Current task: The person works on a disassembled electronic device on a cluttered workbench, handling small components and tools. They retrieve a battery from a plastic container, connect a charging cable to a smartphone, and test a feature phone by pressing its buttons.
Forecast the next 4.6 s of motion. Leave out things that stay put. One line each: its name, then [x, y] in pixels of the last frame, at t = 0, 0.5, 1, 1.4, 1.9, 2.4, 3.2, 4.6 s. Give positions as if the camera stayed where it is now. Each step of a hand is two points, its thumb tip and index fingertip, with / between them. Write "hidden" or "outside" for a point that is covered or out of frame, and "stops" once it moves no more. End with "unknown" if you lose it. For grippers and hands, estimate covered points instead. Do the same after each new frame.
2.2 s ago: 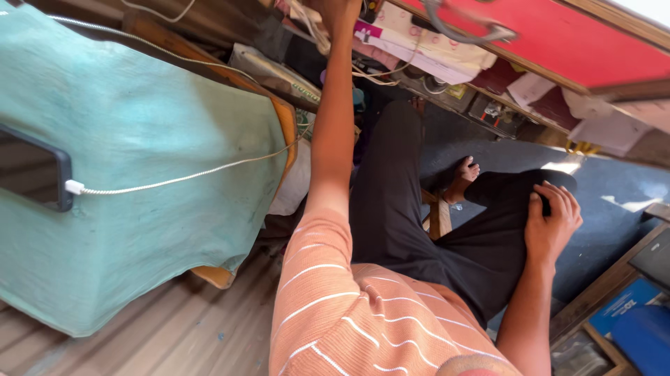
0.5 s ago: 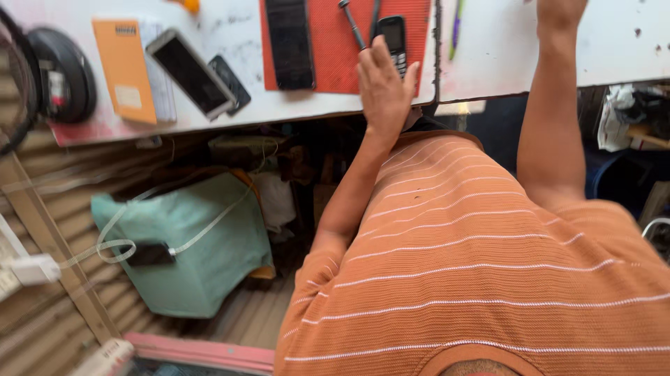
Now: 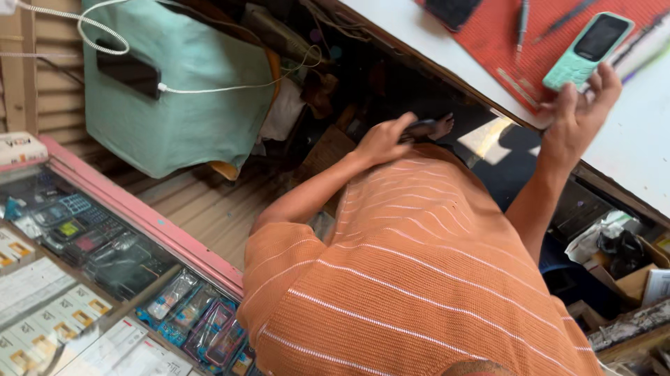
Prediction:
black feature phone: [420, 129] [352, 161] [381, 139] [392, 157] [384, 142] [379, 88] [381, 74] hidden
mint green feature phone: [588, 52] [563, 58] stops
white charging cable: hidden hidden hidden [338, 27] [335, 49] [331, 55] [336, 61] [311, 31]
left hand: [410, 142]/[414, 116] [342, 173]/[354, 159] [364, 102]/[369, 96] [351, 26]/[345, 25] [345, 54]/[344, 59] [344, 61]/[347, 57] [359, 73]/[352, 66] [356, 95]/[354, 87]
right hand: [570, 87]/[597, 68] [427, 141]/[418, 136] [374, 143]/[382, 137] [387, 158]/[395, 155] [379, 144]/[386, 139] [371, 92]/[403, 88] [389, 72]/[392, 65] unknown

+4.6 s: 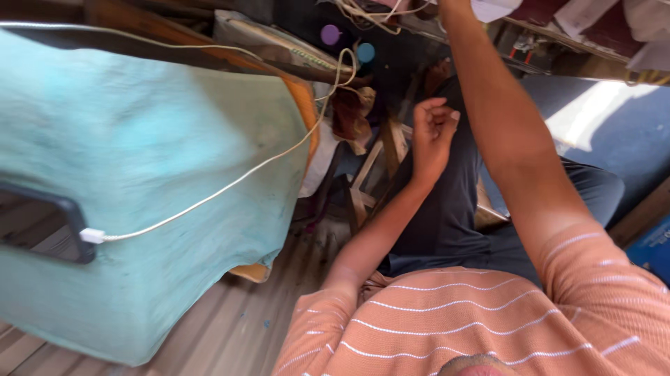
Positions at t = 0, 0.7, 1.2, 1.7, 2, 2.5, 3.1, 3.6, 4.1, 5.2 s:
left hand: [455, 115]/[444, 102] [469, 111]/[461, 97] [488, 114]/[483, 104] unknown

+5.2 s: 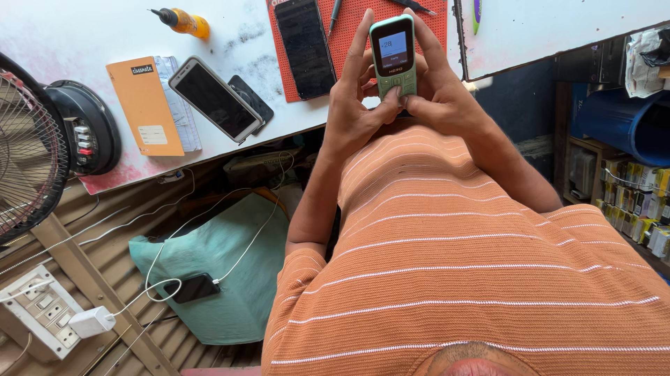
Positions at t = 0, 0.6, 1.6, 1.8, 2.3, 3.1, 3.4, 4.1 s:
mint green feature phone: [395, 59] [393, 69] [393, 64] [394, 65] [391, 72] [285, 67] [302, 71] [332, 49]
black smartphone: [305, 47] [305, 47] [305, 47] [305, 47] [305, 47] [305, 47] [325, 62] [373, 29]
left hand: [401, 92]/[363, 20] [386, 100]/[363, 29] [396, 96]/[360, 27] [396, 99]/[362, 29] [383, 99]/[358, 34] [286, 64]/[255, 45] [298, 67]/[273, 43] [326, 43]/[315, 32]
right hand: [406, 101]/[416, 17] [406, 100]/[407, 26] [399, 106]/[407, 30] [404, 108]/[405, 27] [406, 116]/[400, 35] [335, 35]/[336, 34] [374, 22]/[376, 21] [406, 24]/[395, 8]

